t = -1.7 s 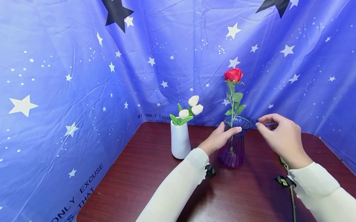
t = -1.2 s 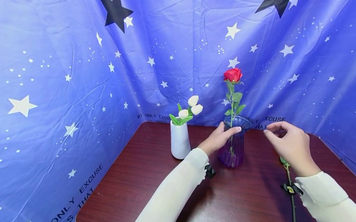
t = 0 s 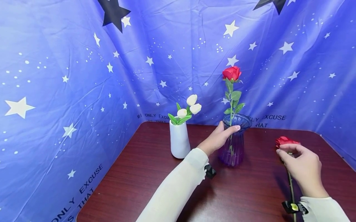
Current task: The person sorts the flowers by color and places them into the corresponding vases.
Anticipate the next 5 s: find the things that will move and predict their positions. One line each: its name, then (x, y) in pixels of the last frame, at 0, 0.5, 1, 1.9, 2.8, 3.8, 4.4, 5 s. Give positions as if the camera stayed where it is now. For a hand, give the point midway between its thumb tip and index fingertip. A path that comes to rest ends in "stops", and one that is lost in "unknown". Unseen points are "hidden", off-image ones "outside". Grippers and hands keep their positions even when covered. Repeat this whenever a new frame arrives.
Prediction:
red rose with a wide-open bloom: (289, 168) (289, 168) (289, 168) (289, 168) (289, 169) (286, 165) (290, 159) (289, 152)
right hand: (287, 149) (291, 157) (292, 164) (295, 172) (296, 175) (294, 169) (299, 161) (295, 158)

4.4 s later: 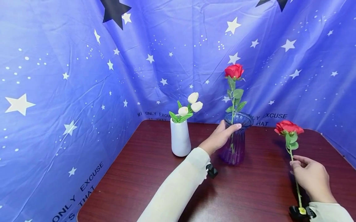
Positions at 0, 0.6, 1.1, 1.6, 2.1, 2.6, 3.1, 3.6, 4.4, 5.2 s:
red rose with a wide-open bloom: (292, 157) (291, 151) (294, 143) (298, 142) (299, 134) (299, 126) (299, 118) (298, 111) (300, 101) (297, 91)
right hand: (301, 159) (297, 156) (298, 151) (301, 147) (306, 141) (305, 133) (304, 125) (302, 120) (302, 111) (298, 103)

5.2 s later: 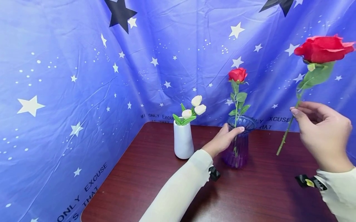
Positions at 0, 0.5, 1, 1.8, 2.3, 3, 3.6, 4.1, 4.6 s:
red rose with a wide-open bloom: (301, 95) (296, 88) (296, 83) (295, 73) (296, 68) (279, 78) (266, 88) (260, 99) (253, 113)
right hand: (301, 106) (295, 102) (294, 97) (292, 87) (290, 83) (275, 92) (265, 99) (259, 108) (255, 117)

